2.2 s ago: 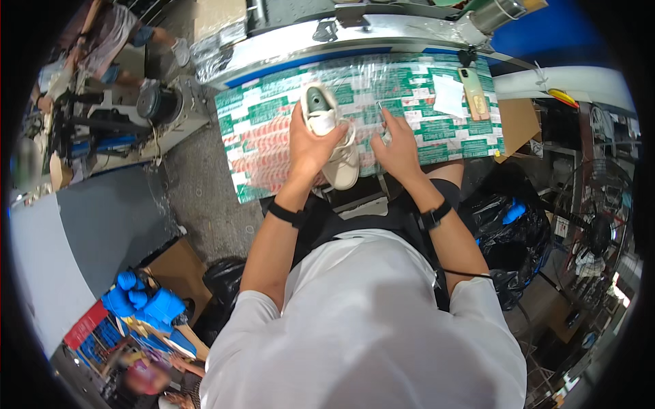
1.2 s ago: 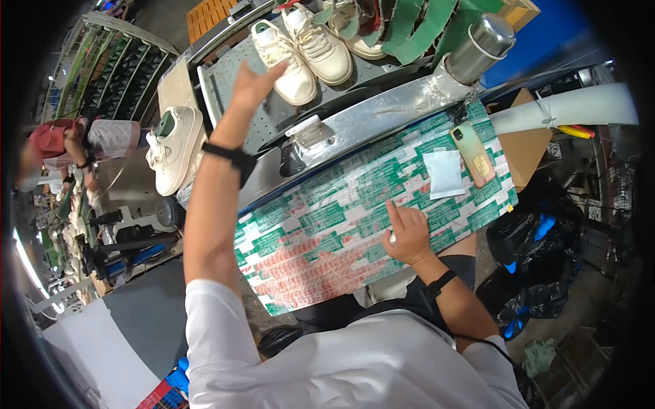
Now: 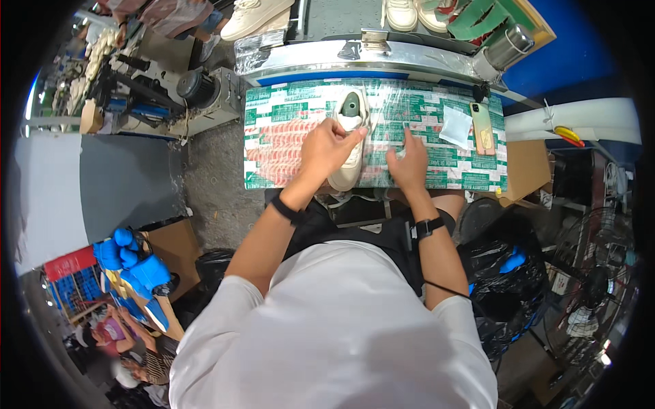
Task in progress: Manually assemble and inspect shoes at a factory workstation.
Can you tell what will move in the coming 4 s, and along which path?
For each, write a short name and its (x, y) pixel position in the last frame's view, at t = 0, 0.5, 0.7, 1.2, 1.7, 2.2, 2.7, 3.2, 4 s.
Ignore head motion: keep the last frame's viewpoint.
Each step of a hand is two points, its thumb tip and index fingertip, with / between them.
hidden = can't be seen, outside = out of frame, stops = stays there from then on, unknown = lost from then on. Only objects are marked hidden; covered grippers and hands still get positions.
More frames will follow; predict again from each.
thin lace hook tool: (402, 145) (378, 168) (355, 160) (340, 161) (370, 159) (375, 168) (371, 187) (351, 167) (346, 164)
left hand: (355, 132)/(338, 134) (338, 139)/(343, 145) (266, 89)/(280, 81) (354, 120)/(358, 95) (363, 124)/(362, 92) (361, 119)/(361, 91) (363, 122)/(362, 93) stops
right hand: (392, 151)/(406, 128) (368, 177)/(376, 147) (351, 168)/(353, 134) (327, 175)/(332, 148) (365, 168)/(372, 137) (370, 182)/(376, 152) (366, 196)/(371, 162) (345, 175)/(350, 142) (337, 174)/(345, 143)

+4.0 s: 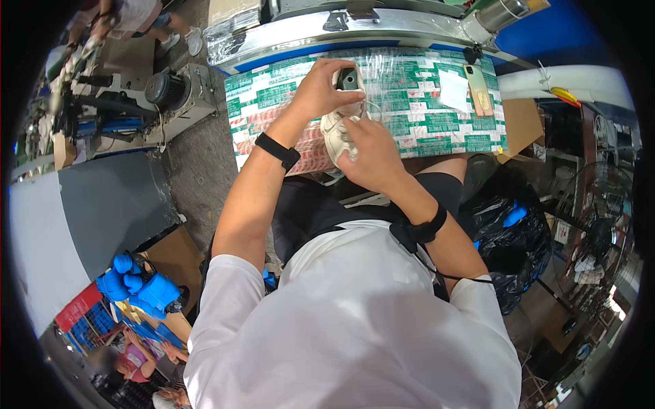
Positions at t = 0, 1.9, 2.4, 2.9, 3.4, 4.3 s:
cream sneaker with green last: (342, 118) outside stops
cream sneaker with green last: hidden outside (356, 93) (352, 117) (340, 111) (345, 117)
thin lace hook tool: (350, 142) (381, 131) (383, 123) (394, 137) (349, 136) (364, 129)
left hand: (361, 98)/(352, 65) outside (342, 115)/(323, 104) (328, 90)/(336, 98) (338, 78)/(336, 57) (343, 103)/(348, 66)
right hand: (343, 154)/(346, 120) (378, 136)/(384, 105) (378, 130)/(384, 99) (384, 146)/(394, 119) (347, 142)/(343, 106) (359, 139)/(359, 107)

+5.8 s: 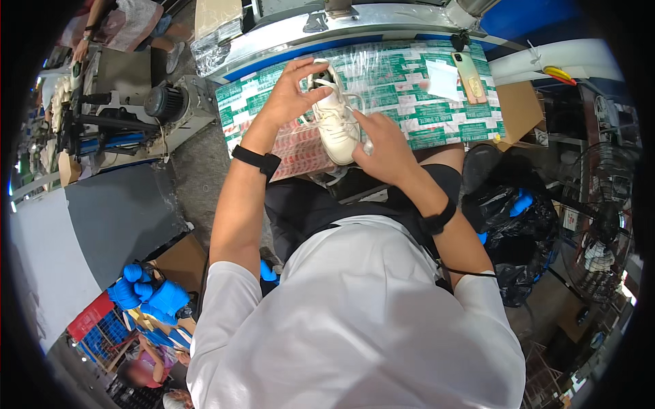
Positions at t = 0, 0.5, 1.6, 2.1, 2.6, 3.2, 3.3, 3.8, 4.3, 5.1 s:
cream sneaker with green last: (335, 118) (335, 115) (335, 113) (333, 111) (334, 108) (297, 121) (297, 123) (224, 10) (207, 21) (207, 21)
cream sneaker with green last: outside outside outside outside outside outside outside outside outside (325, 116)
thin lace hook tool: (363, 136) (360, 129) (342, 144) (327, 143) (324, 149) (384, 126) (382, 125) (377, 132) (373, 132) (379, 123)
left hand: (329, 92)/(327, 66) (331, 92)/(328, 66) (336, 91)/(331, 66) (335, 90)/(331, 64) (335, 92)/(331, 66) (291, 113)/(269, 110) (294, 109)/(272, 104) (219, 9)/outside outside (332, 133)/(302, 106)
right hand: (359, 148)/(357, 115) (354, 140)/(354, 108) (338, 153)/(334, 116) (329, 151)/(323, 117) (327, 158)/(315, 128) (377, 134)/(386, 104) (377, 129)/(384, 100) (376, 136)/(378, 104) (374, 135)/(373, 106) (374, 128)/(375, 98)

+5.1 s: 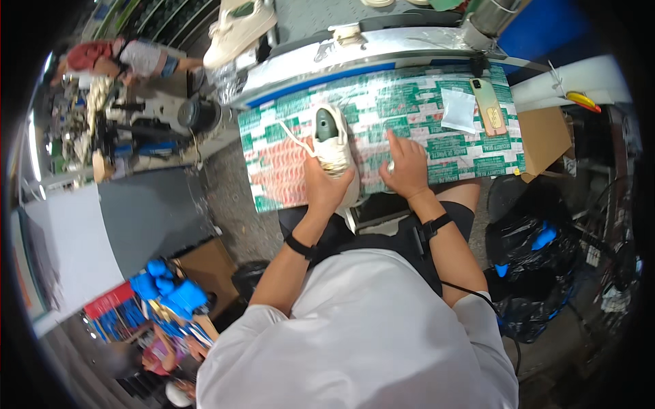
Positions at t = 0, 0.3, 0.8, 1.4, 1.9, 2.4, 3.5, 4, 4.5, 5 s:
cream sneaker with green last: (335, 151) (340, 158) (335, 158) (337, 158) (339, 160) stops
thin lace hook tool: (391, 157) (390, 175) (346, 189) (345, 183) (348, 178) (364, 182) (367, 183) (369, 192) (380, 188) (375, 184)
left hand: (343, 166)/(314, 140) (318, 170)/(312, 160) (303, 129)/(305, 123) (316, 123)/(316, 115) (349, 138)/(340, 103) (349, 142)/(337, 100) (348, 139)/(339, 99) (351, 141)/(343, 103) (354, 143)/(350, 108) (345, 141)/(337, 108)
right hand: (386, 162)/(387, 132) (380, 182)/(385, 149) (347, 193)/(336, 159) (349, 187)/(336, 156) (339, 190)/(340, 161) (356, 191)/(358, 158) (362, 188)/(361, 157) (365, 197)/(367, 165) (371, 197)/(376, 167) (375, 191)/(373, 164)

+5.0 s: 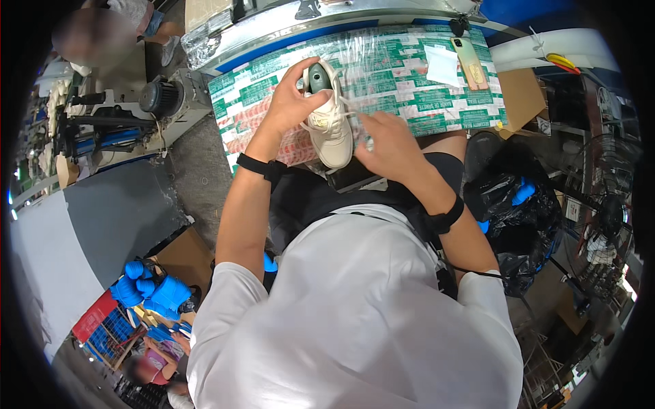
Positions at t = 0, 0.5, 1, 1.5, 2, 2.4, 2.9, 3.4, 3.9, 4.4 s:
cream sneaker with green last: (329, 117) (328, 116) (325, 115) (327, 117) (327, 114) (329, 114) (294, 122) outside (197, 11) (197, 11)
thin lace hook tool: (365, 135) (362, 127) (355, 155) (371, 160) (334, 150) (326, 153) (376, 114) (372, 117) (368, 118) (367, 118)
left hand: (329, 94)/(318, 61) (330, 93)/(316, 61) (329, 93)/(314, 61) (331, 94)/(315, 62) (332, 94)/(318, 58) (336, 96)/(321, 62) (284, 108)/(284, 103) (206, 6)/outside outside outside
right hand: (366, 143)/(361, 115) (358, 138)/(353, 109) (352, 165)/(351, 130) (370, 169)/(366, 137) (333, 155)/(326, 122) (325, 161)/(314, 127) (371, 121)/(375, 87) (370, 120)/(371, 87) (369, 123)/(369, 91) (366, 123)/(366, 91)

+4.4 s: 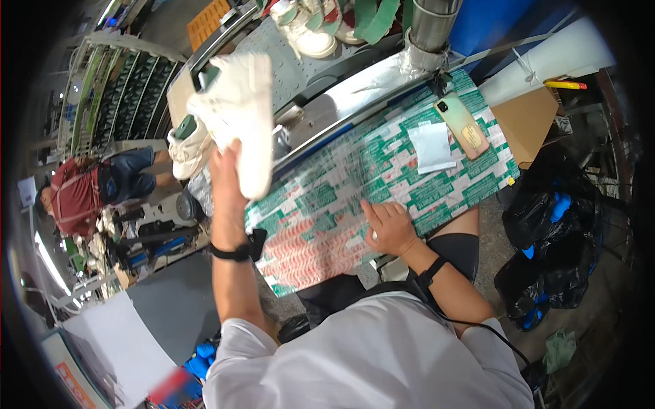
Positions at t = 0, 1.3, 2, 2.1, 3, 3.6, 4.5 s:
cream sneaker with green last: (239, 118) (316, 239) (324, 229) (325, 229) (323, 230) (326, 234) (326, 238)
thin lace hook tool: (372, 226) (337, 260) (331, 276) (334, 275) (332, 269) (345, 259) (382, 248)
left hand: (236, 142)/(242, 136) (298, 220)/(278, 198) (311, 220)/(301, 195) (312, 220)/(301, 195) (311, 220)/(302, 195) (317, 221)/(292, 184) (317, 217)/(292, 186)
right hand: (373, 228)/(364, 201) (338, 262)/(318, 239) (328, 280)/(315, 253) (334, 280)/(319, 253) (336, 272)/(319, 248) (340, 269)/(331, 240) (381, 258)/(375, 232)

